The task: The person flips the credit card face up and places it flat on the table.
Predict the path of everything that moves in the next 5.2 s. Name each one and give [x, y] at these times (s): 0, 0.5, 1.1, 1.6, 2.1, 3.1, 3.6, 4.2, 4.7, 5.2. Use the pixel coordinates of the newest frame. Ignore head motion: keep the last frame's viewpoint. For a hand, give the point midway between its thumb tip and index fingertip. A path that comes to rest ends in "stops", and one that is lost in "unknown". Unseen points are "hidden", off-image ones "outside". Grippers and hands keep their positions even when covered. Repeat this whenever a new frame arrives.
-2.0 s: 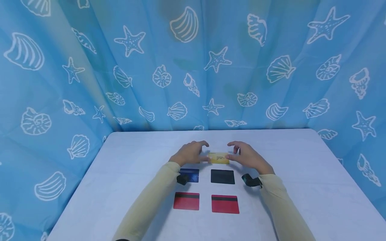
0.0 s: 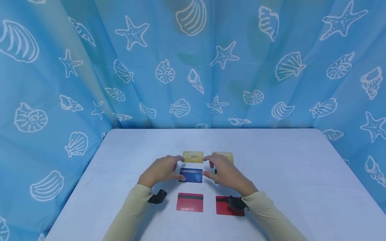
right hand: [205, 165] [203, 171] [203, 174] [203, 175] [203, 175] [202, 175] [202, 176] [202, 176] [202, 174] [202, 172]

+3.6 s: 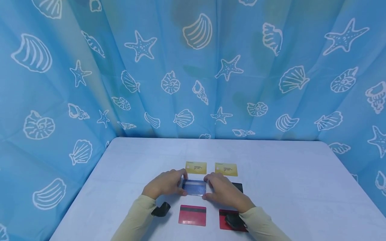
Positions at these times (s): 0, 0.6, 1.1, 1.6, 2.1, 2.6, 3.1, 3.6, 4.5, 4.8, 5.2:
blue credit card: [194, 187] [194, 188] [195, 187] [195, 185] [195, 185] [196, 183] [196, 183] [197, 182] stops
left hand: [190, 184] [190, 184] [193, 183] [195, 181] [197, 180] [200, 180] [202, 181] stops

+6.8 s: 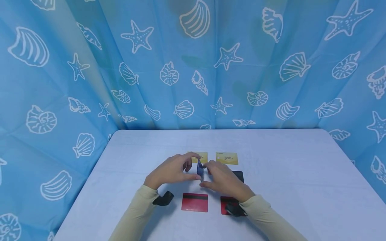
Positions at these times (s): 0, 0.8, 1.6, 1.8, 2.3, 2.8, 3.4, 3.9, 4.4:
blue credit card: [200, 170] [198, 170] [197, 171] [197, 172] [197, 174] [197, 175] stops
left hand: [203, 166] [195, 166] [192, 169] [192, 169] [191, 172] [191, 173] stops

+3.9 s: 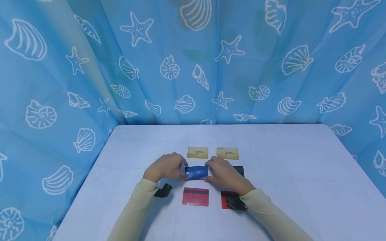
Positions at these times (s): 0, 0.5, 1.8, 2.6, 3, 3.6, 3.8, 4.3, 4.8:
left hand: [191, 170] [191, 171] [191, 169] [204, 154] [218, 154] [223, 163] [223, 164] [224, 169] [224, 171]
right hand: [207, 171] [207, 171] [206, 169] [225, 143] [240, 141] [240, 155] [239, 158] [240, 168] [241, 172]

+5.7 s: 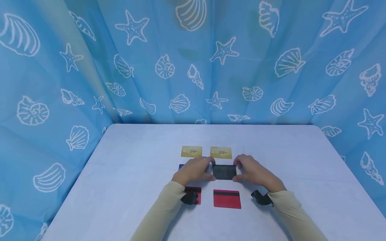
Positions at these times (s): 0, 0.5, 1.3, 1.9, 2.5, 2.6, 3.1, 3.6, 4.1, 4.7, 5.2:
left hand: [217, 170] [217, 170] [216, 169] [217, 170] [223, 166] [223, 167] [228, 167] stops

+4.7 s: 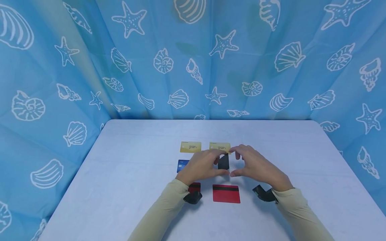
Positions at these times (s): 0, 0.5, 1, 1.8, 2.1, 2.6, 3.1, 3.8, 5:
left hand: [229, 162] [229, 161] [229, 161] [229, 161] [228, 159] [224, 157] [219, 157] [215, 157] [214, 162]
right hand: [232, 162] [229, 163] [226, 167] [225, 168] [227, 166] [230, 165] stops

